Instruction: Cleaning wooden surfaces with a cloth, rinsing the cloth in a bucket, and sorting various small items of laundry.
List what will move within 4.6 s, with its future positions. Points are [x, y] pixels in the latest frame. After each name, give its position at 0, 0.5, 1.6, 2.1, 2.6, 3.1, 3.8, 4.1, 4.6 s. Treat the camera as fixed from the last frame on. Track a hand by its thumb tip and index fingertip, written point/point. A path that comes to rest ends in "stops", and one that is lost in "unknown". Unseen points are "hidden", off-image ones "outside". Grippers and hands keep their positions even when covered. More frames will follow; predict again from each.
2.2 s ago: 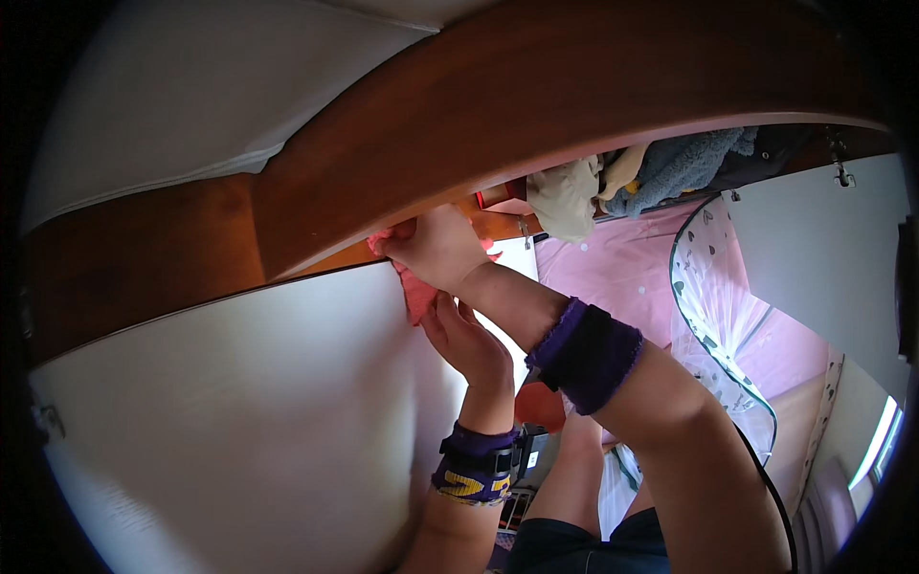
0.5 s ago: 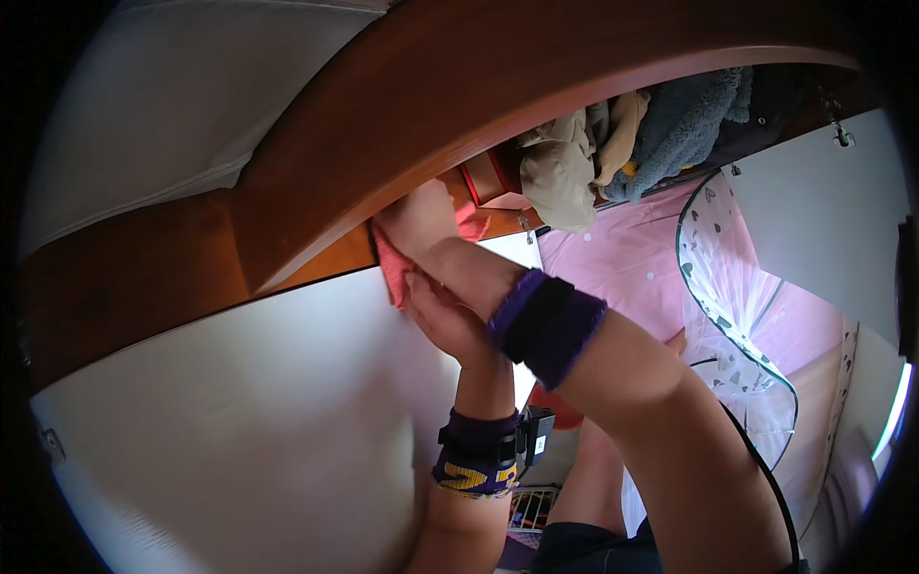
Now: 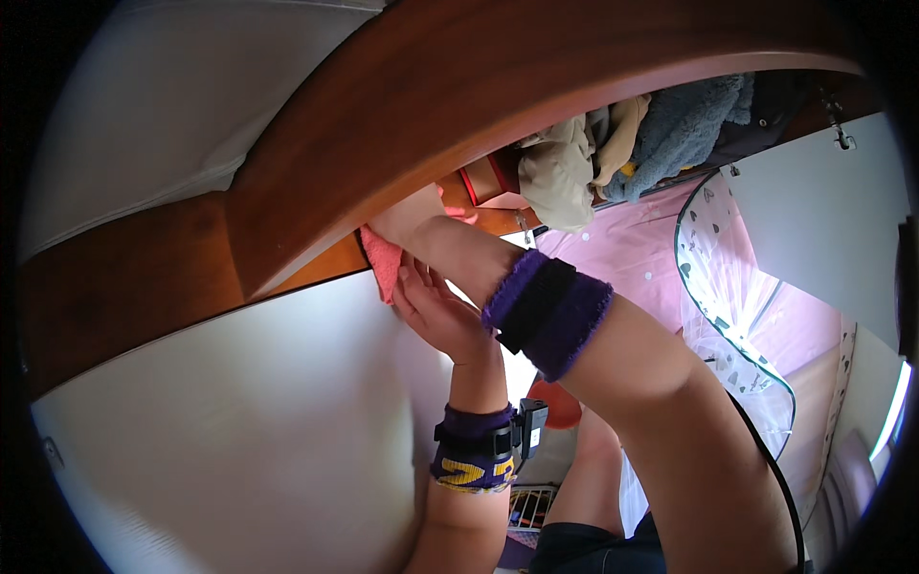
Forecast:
coral pink cleaning cloth: [382, 260] [378, 258] [441, 228] [417, 242] [463, 230] [435, 243] [429, 268] [453, 269] [447, 232]
left hand: [398, 273]/[413, 243] [399, 271]/[407, 246] [391, 300]/[410, 256] [455, 276]/[456, 258] [500, 265]/[498, 253] [456, 287]/[451, 257] [457, 305]/[445, 279] [466, 297]/[464, 275] [484, 295]/[489, 285]
right hand: [354, 211]/[355, 201] [350, 213]/[350, 195] [330, 260]/[330, 245] [407, 244]/[415, 235] [473, 234]/[470, 217] [446, 253]/[426, 214] [441, 281]/[416, 254] [461, 270]/[448, 243] [467, 249]/[451, 231]

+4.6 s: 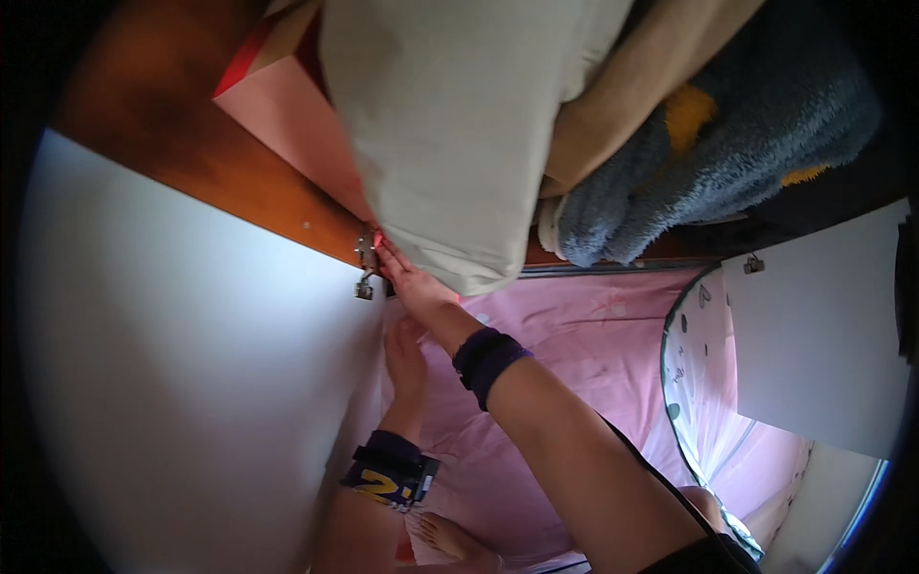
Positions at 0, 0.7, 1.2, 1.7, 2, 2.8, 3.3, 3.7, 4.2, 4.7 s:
coral pink cleaning cloth: [379, 243] [580, 274] [538, 242] [570, 218] [653, 241] [659, 236] [705, 262] [642, 268] [650, 243] [616, 253]
beige garment: [452, 136] [406, 138] [290, 73] [289, 97] [335, 93] [348, 117] [355, 124] [359, 123] [360, 110] [381, 95]
fluffy blue and yellow garment: [718, 151] [718, 151] [568, 73] [557, 78] [582, 87] [554, 80] [555, 86] [539, 76] [534, 75] [565, 93]
left hand: [389, 325]/[400, 319] [532, 298]/[518, 276] [501, 115]/[489, 122] [504, 147]/[493, 155] [524, 154]/[509, 168] [504, 171]/[486, 179] [498, 182]/[482, 190] [495, 186]/[478, 195] [501, 178]/[485, 187] [512, 197]/[490, 204]
right hand: [393, 271]/[384, 243] [514, 277]/[514, 251] [499, 285]/[488, 238] [551, 242]/[538, 205] [594, 245]/[590, 209] [665, 226]/[666, 217] [677, 250]/[681, 251] [639, 264]/[637, 267] [640, 243]/[638, 233] [627, 247]/[633, 220]

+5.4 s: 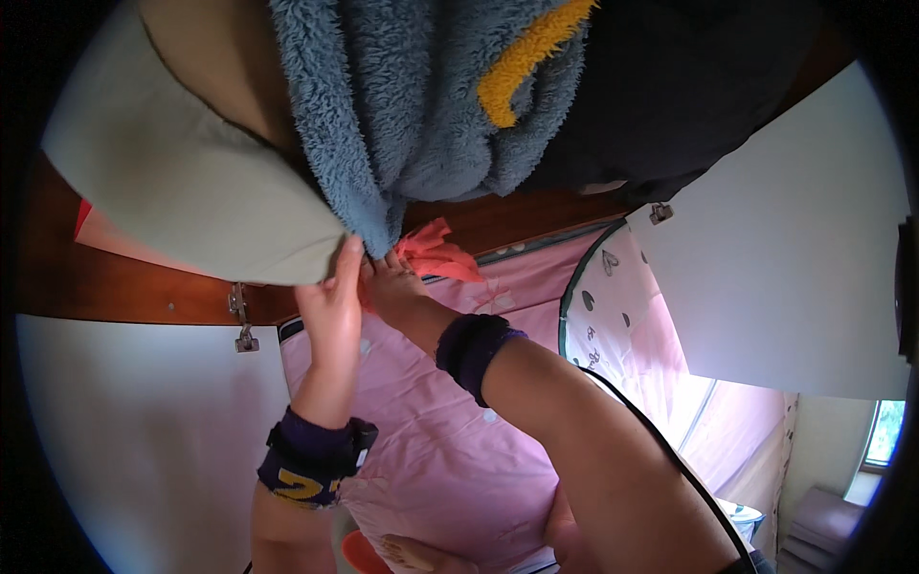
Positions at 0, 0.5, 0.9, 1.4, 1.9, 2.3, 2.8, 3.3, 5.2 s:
coral pink cleaning cloth: [431, 253] [436, 313] [542, 286] [417, 320] [313, 416] [357, 410] [550, 308] [343, 465] [426, 349]
beige garment: [194, 194] [239, 140] [243, 152] [228, 171] [230, 206] [258, 211] [279, 234] [271, 276] [265, 256]
fluffy blue and yellow garment: [424, 100] [473, 86] [457, 127] [431, 153] [420, 175] [438, 172] [420, 193] stops
left hand: [355, 231]/[344, 220] [387, 173]/[386, 169] [382, 170]/[378, 164] [374, 173]/[365, 173] [352, 198]/[348, 198] [359, 207]/[355, 212] [376, 249]/[369, 244] [360, 275]/[356, 267] [497, 377]/[496, 343]
right hand: [373, 295]/[365, 259] [467, 314]/[473, 280] [501, 311]/[531, 279] [427, 330]/[438, 294] [334, 412]/[329, 380] [332, 435]/[322, 417] [520, 335]/[545, 309] [362, 446]/[354, 436] [481, 372]/[475, 335]

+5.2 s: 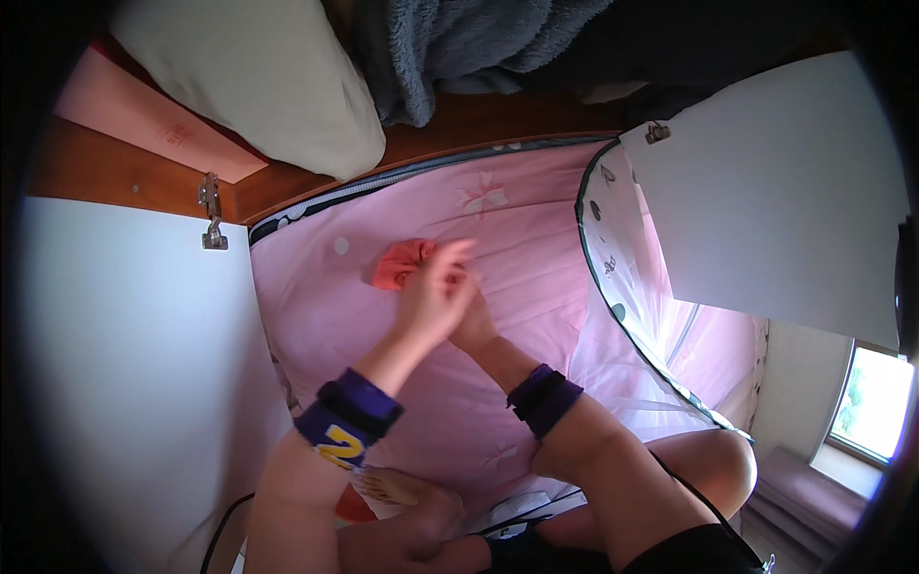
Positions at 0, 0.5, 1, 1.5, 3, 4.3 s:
coral pink cleaning cloth: [401, 264] [577, 201] [445, 199] [365, 260] [262, 250] [412, 370]
white wardrobe door: [144, 359] [144, 359] [144, 359] [144, 359] [144, 359] [88, 456]
left hand: [491, 283]/[489, 244] [668, 306]/[660, 290] [639, 302]/[625, 306] [630, 294]/[614, 301] [325, 429]/[334, 423] [356, 482]/[334, 471]
right hand: [463, 289]/[456, 246] [583, 205]/[585, 193] [476, 211]/[477, 176] [385, 278]/[382, 258] [271, 279]/[265, 245] [424, 365]/[426, 372]

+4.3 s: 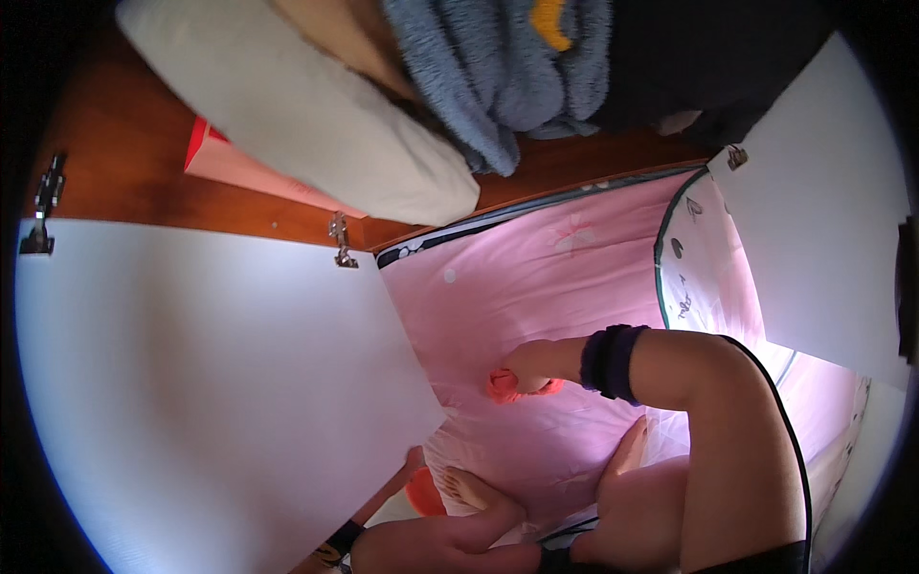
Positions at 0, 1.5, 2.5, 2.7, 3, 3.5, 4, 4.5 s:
coral pink cleaning cloth: [505, 385] [529, 362] [439, 377] [438, 422] [370, 302] [403, 413] [470, 315] [528, 294]
white wardrobe door: [223, 380] [343, 206] stops
left hand: [421, 458]/[409, 447] [410, 340]/[410, 329] [387, 277]/[387, 278] [393, 284]/[398, 284] [372, 342]/[377, 339] [381, 323]/[389, 315] [403, 314]/[405, 304] [415, 307]/[415, 295]
right hand: [517, 382]/[518, 388] [540, 356]/[533, 354] [450, 401]/[429, 400] [445, 415]/[441, 418] [403, 316]/[384, 303] [396, 424]/[394, 416] [440, 350]/[436, 335] [484, 337]/[478, 321]

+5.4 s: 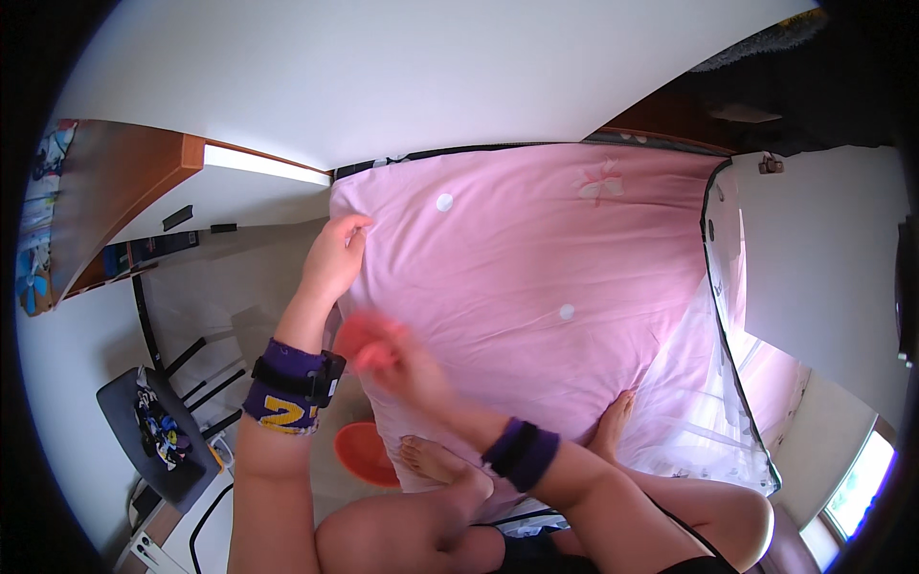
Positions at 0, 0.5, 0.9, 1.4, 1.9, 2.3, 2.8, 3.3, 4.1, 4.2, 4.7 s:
coral pink cleaning cloth: [366, 340] [503, 306] [568, 325] [593, 311] [358, 440] [416, 431] [371, 382] [482, 449] [329, 274] [352, 338] [441, 255]
left hand: [360, 235]/[367, 224] [455, 267]/[467, 239] [453, 251]/[468, 225] [405, 247]/[416, 225] [397, 264]/[410, 244] [424, 319]/[432, 311] [359, 296]/[369, 286] [352, 337]/[362, 329] [322, 303]/[311, 283] [324, 297]/[316, 277] [410, 278]/[411, 245]
right hand: [401, 343]/[397, 305] [563, 313]/[573, 275] [530, 342]/[516, 321] [590, 333]/[609, 316] [392, 437]/[369, 417] [463, 454]/[438, 432] [353, 371]/[350, 364] [427, 427]/[430, 426] [364, 311]/[337, 303] [361, 311]/[337, 305] [492, 260]/[460, 251]

